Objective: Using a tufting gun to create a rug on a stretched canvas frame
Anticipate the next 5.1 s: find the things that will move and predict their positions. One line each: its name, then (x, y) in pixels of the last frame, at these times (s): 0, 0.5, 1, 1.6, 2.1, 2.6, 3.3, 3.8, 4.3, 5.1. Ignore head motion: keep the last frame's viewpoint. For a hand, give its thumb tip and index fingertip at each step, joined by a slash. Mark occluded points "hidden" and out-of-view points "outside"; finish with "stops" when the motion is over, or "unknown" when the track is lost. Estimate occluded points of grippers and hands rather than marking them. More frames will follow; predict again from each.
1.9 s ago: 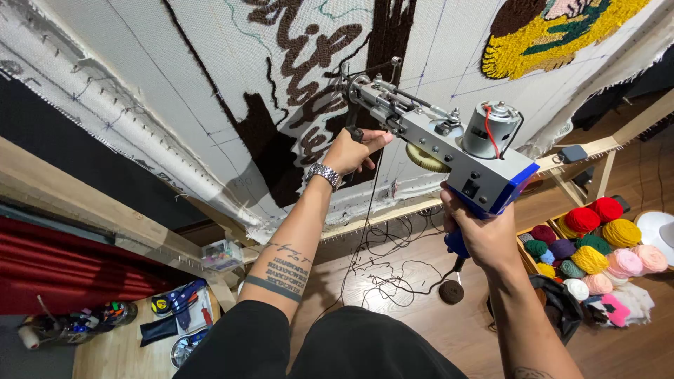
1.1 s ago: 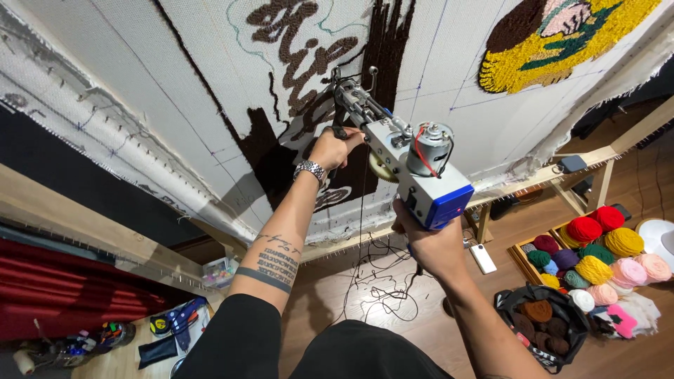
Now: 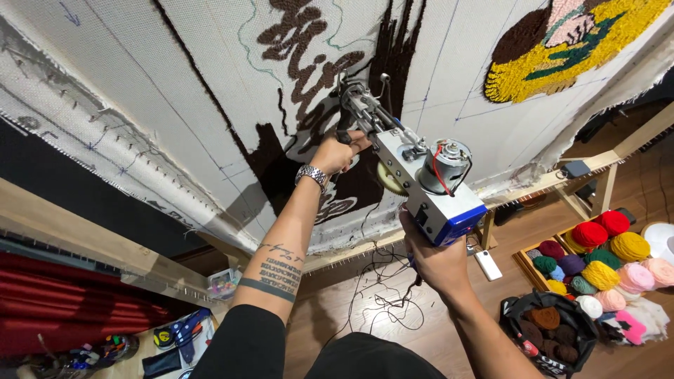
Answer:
silver and blue tufting gun: (413, 174) (459, 195) (487, 202) (513, 195) (505, 197) (459, 198) (446, 184) (416, 168) (436, 161) (435, 163)
left hand: (367, 144)/(366, 137) (407, 173)/(403, 167) (423, 181)/(421, 169) (440, 173)/(438, 166) (428, 183)/(426, 178) (398, 195)/(399, 189) (396, 180)/(396, 173) (374, 152)/(371, 146) (385, 152)/(382, 151) (388, 157)/(386, 154)
right hand: (399, 214)/(400, 229) (452, 252)/(456, 273) (485, 256)/(484, 283) (503, 255)/(495, 288) (497, 255)/(497, 292) (462, 256)/(468, 276) (443, 235)/(449, 256) (407, 206)/(415, 223) (434, 204)/(438, 215) (433, 206)/(432, 206)

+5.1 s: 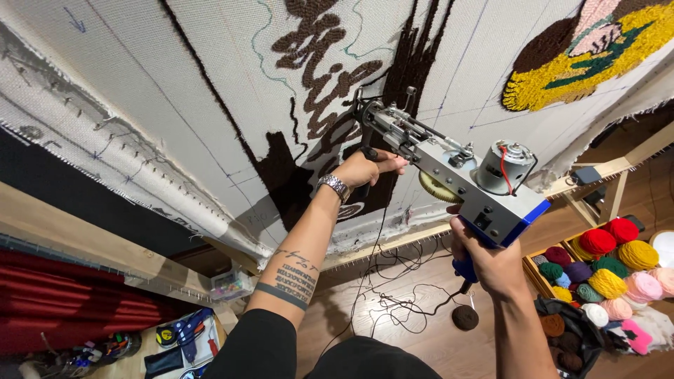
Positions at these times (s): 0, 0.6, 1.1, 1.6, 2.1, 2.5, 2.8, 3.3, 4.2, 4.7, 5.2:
silver and blue tufting gun: (455, 176) (445, 178) (442, 174) (446, 174) (485, 201) (535, 215) (524, 219) (491, 210) (480, 200) (451, 195) (432, 180)
left hand: (404, 166)/(401, 162) (402, 167)/(395, 158) (396, 157)/(392, 149) (402, 153)/(400, 147) (425, 174)/(417, 178) (453, 178)/(445, 174) (447, 192)/(441, 186) (426, 193)/(416, 183) (422, 183)/(408, 173) (407, 169)/(400, 161) (390, 156)/(388, 155)
right hand: (454, 223)/(453, 222) (439, 228)/(439, 228) (426, 217)/(431, 249) (432, 222)/(436, 253) (485, 257)/(485, 286) (535, 275)/(525, 297) (528, 278)/(521, 301) (497, 268)/(499, 286) (486, 255)/(487, 271) (446, 248)/(469, 246) (430, 229)/(447, 212)

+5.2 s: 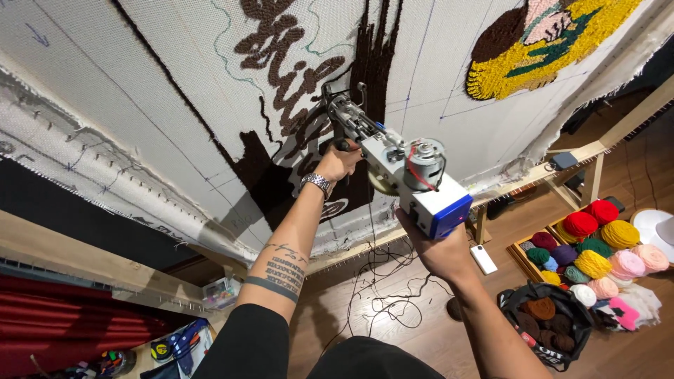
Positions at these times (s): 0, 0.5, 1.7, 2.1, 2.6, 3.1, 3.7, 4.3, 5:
silver and blue tufting gun: (400, 172) (405, 167) (460, 187) (497, 192) (506, 198) (487, 195) (479, 198) (460, 194) (453, 189)
left hand: (363, 152)/(362, 152) (364, 152)/(357, 145) (399, 168)/(390, 164) (419, 163)/(417, 154) (340, 120)/(344, 118) (355, 143)/(354, 142) (355, 141)/(355, 140) (396, 177)/(391, 173) (395, 178)/(392, 173)
right hand: (393, 215)/(408, 198) (396, 205)/(407, 235) (461, 238)/(464, 264) (502, 255)/(489, 254) (512, 262)/(500, 239) (496, 258)/(499, 244) (487, 251)/(481, 269) (472, 245)/(469, 268) (466, 239)/(465, 254)

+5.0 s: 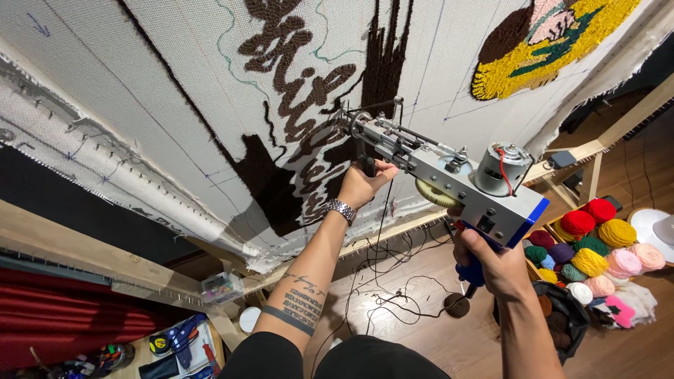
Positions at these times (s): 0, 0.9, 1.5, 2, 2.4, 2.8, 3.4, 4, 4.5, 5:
silver and blue tufting gun: (453, 181) (441, 171) (405, 163) (410, 158) (410, 151) (417, 157) (473, 179) (505, 184) (518, 186) (502, 185)
left hand: (395, 171)/(392, 166) (391, 163)/(387, 158) (364, 148)/(360, 143) (344, 132)/(359, 131) (366, 136)/(359, 128) (370, 141)/(361, 134) (408, 158)/(403, 164) (421, 159)/(419, 149) (339, 100)/(338, 92) (337, 121)/(336, 121)
right hand: (465, 229)/(463, 244) (446, 218)/(451, 237) (390, 206)/(410, 203) (397, 194)/(406, 230) (399, 191)/(405, 226) (408, 198)/(418, 216) (477, 232)/(482, 229) (512, 243)/(499, 251) (517, 243)/(515, 245) (505, 241)/(506, 254)

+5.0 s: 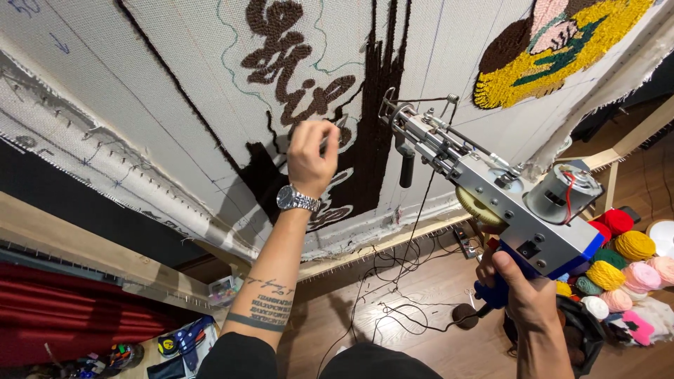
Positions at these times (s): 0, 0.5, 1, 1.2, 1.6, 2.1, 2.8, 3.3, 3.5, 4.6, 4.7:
silver and blue tufting gun: (495, 195) (457, 195) (449, 190) (449, 187) (443, 182) (415, 170) (411, 163) (421, 162) (441, 174) (456, 192) (455, 190)
left hand: (335, 130)/(335, 131) (397, 178)/(394, 166) (395, 175)/(387, 178) (394, 175)/(388, 176) (395, 175)/(391, 171) (377, 156)/(370, 161) (372, 148)/(363, 154) (373, 146)/(373, 143) (389, 163)/(388, 160) (400, 180)/(399, 178) (397, 179)/(398, 177)
right hand: (497, 250)/(500, 264) (460, 244)/(464, 268) (457, 240)/(458, 252) (455, 237)/(456, 250) (447, 226)/(448, 246) (403, 205)/(411, 236) (402, 200)/(407, 228) (412, 206)/(416, 234) (437, 219)/(442, 248) (462, 246)/(464, 261) (459, 241)/(461, 255)

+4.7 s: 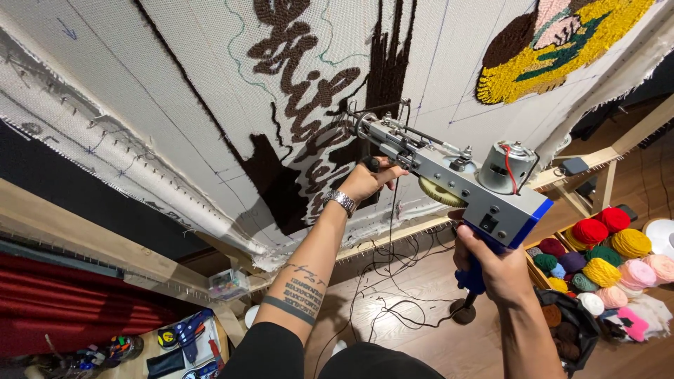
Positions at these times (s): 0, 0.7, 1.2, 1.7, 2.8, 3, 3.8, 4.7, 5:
silver and blue tufting gun: (457, 181) (452, 175) (438, 166) (414, 157) (424, 151) (434, 160) (530, 179) (494, 189) (466, 184)
left hand: (398, 171)/(399, 169) (400, 167)/(399, 168) (394, 159)/(389, 161) (370, 150)/(369, 158) (378, 131)/(370, 154) (382, 149)/(383, 158) (448, 148)/(443, 146) (381, 177)/(384, 149) (403, 170)/(393, 166)
right hand: (461, 229)/(463, 243) (458, 221)/(459, 236) (437, 206)/(442, 227) (411, 192)/(417, 223) (419, 189)/(428, 202) (433, 201)/(429, 190) (542, 242)/(511, 227) (505, 242)/(505, 235) (478, 229)/(479, 233)

